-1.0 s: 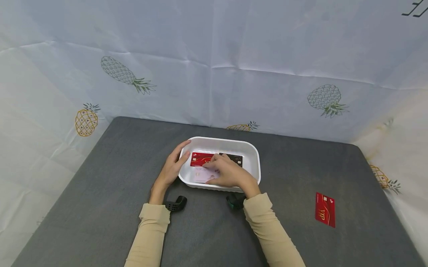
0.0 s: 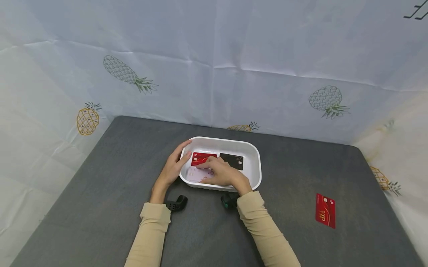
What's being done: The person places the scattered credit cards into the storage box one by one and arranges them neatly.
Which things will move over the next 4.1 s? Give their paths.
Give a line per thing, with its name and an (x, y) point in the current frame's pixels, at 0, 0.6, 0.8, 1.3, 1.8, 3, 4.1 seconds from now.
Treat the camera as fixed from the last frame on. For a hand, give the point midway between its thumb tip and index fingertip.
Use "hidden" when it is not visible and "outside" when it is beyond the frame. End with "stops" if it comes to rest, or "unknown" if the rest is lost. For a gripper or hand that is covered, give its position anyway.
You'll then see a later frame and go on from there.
right hand: (197, 177) (195, 178) (195, 176) (196, 172) (204, 171) (227, 181) (257, 185)

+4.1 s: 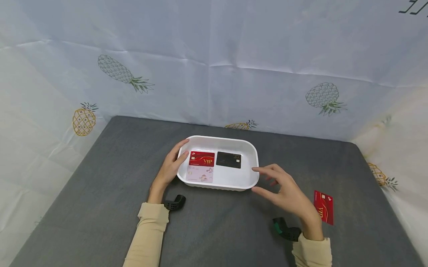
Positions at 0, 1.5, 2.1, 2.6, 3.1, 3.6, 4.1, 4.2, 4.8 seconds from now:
right hand: (255, 183) (288, 183) (305, 190) (317, 199) (330, 196) (332, 206) (327, 206) (327, 205) (325, 201)

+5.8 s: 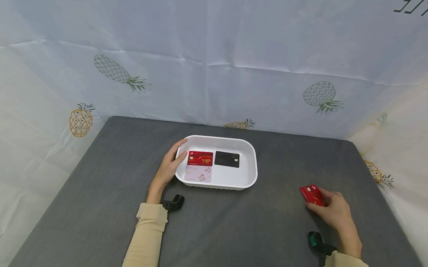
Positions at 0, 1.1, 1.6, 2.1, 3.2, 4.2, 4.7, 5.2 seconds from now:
red VIP card: (314, 198) (310, 186) (303, 178) (288, 171) (253, 164) (231, 164) (228, 169) (225, 172)
right hand: (317, 198) (309, 187) (301, 180) (286, 171) (251, 166) (229, 166) (225, 172) (222, 173)

